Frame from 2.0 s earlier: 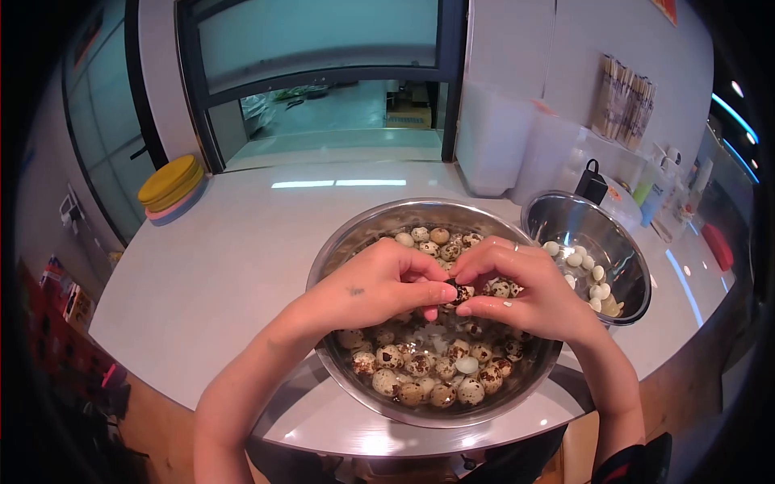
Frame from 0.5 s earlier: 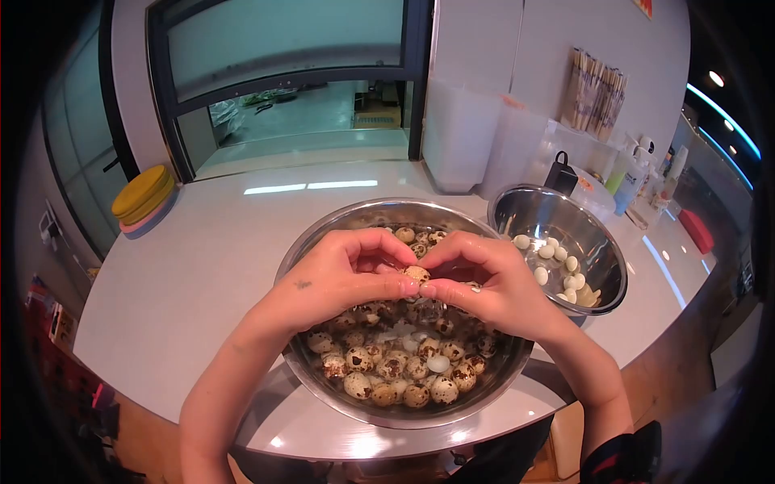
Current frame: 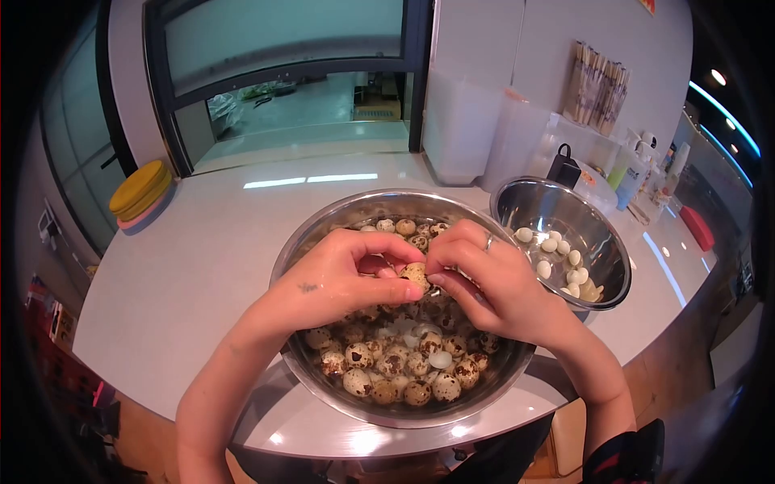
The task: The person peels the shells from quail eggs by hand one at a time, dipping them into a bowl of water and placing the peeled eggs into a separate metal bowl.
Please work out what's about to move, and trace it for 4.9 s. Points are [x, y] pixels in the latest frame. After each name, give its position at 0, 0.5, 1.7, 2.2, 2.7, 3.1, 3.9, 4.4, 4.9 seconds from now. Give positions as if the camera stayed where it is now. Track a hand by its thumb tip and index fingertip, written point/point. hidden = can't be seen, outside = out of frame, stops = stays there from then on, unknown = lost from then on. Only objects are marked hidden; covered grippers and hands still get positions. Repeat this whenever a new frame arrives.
quail egg: [417, 276] [423, 273] [421, 271] [420, 260] [425, 278] [431, 274] [430, 270] [397, 253] [406, 261]
left hand: [420, 292]/[420, 267] [419, 295]/[426, 257] [415, 288]/[424, 253] [417, 281]/[418, 240] [434, 298]/[411, 263] [431, 296]/[426, 254] [434, 292]/[415, 257] [379, 271]/[371, 228] [372, 267]/[379, 235]
right hand: [439, 280]/[439, 269] [447, 264]/[445, 250] [441, 289]/[437, 273] [443, 275]/[449, 253] [442, 274]/[442, 259] [458, 247]/[464, 232] [448, 260]/[454, 247] [431, 271]/[437, 248] [420, 272]/[420, 256]

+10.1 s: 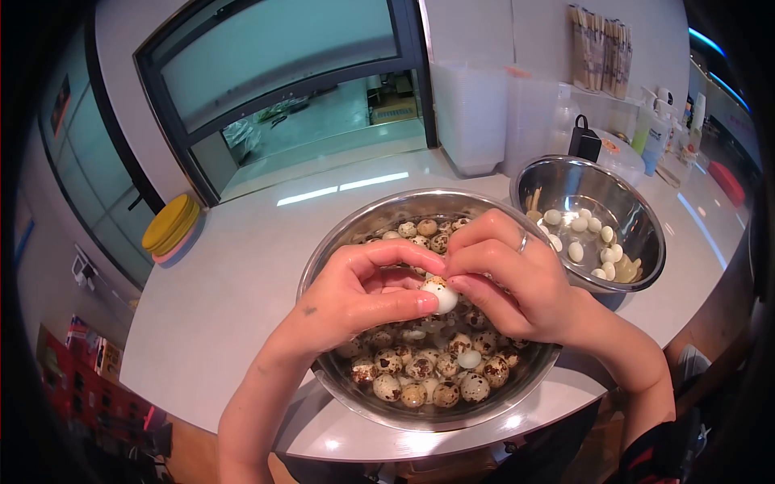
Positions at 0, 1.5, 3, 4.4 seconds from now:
quail egg: [440, 296] [439, 289] hidden [433, 315]
left hand: [432, 301]/[440, 266] [439, 302]/[426, 256] [416, 288]/[413, 245] [437, 316]/[453, 260]
right hand: [452, 290]/[447, 267] [459, 287]/[447, 248] [442, 302]/[451, 275] [449, 309]/[444, 294]

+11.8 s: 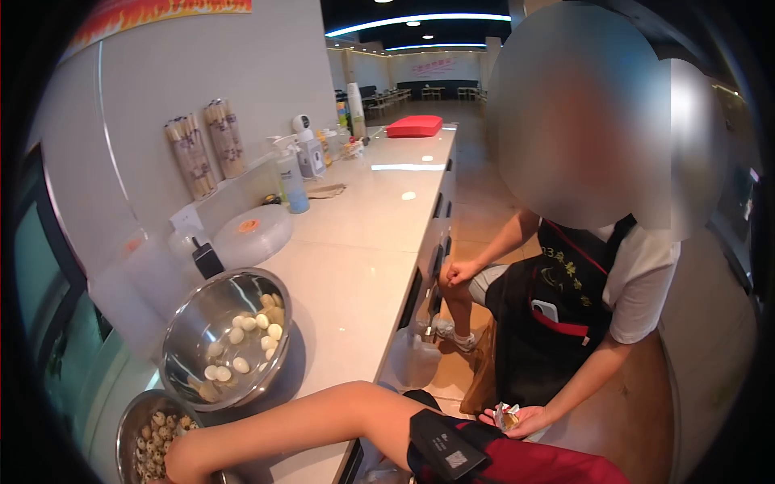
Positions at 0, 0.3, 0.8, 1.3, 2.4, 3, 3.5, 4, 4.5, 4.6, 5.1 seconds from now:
quail egg: hidden [126, 469] [134, 425] [189, 367] hidden hidden hidden hidden hidden hidden hidden
quail egg: hidden hidden hidden hidden hidden hidden outside outside outside stops
left hand: outside [131, 471]/[139, 470] [148, 430]/[150, 426] [193, 374]/[192, 359] outside/[160, 475] outside/[165, 483] outside outside outside/[154, 473] outside/[157, 474] outside/[160, 479]

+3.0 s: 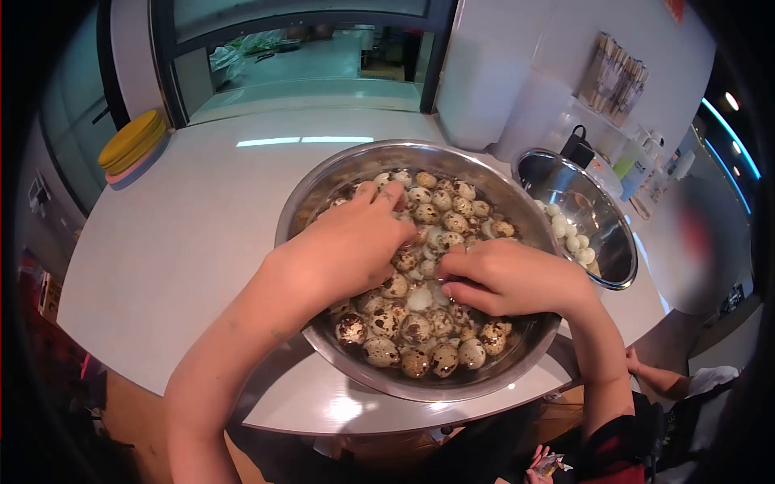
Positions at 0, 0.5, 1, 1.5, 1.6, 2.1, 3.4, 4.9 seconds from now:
quail egg: hidden [408, 284] [420, 282] [436, 244] [438, 242] [453, 244] [452, 236] [458, 213]
left hand: [378, 265]/[396, 241] [390, 302]/[398, 266] [413, 307]/[426, 276] [432, 275]/[442, 233] [430, 274]/[443, 237] [452, 265]/[450, 247] [447, 264]/[453, 224] [463, 228]/[451, 202]
right hand: [452, 293]/[454, 283] [449, 299]/[447, 285] [443, 306]/[442, 281] [462, 263]/[455, 225] [462, 262]/[459, 232] [470, 251]/[474, 235] [477, 241]/[477, 224] [483, 233]/[487, 217]

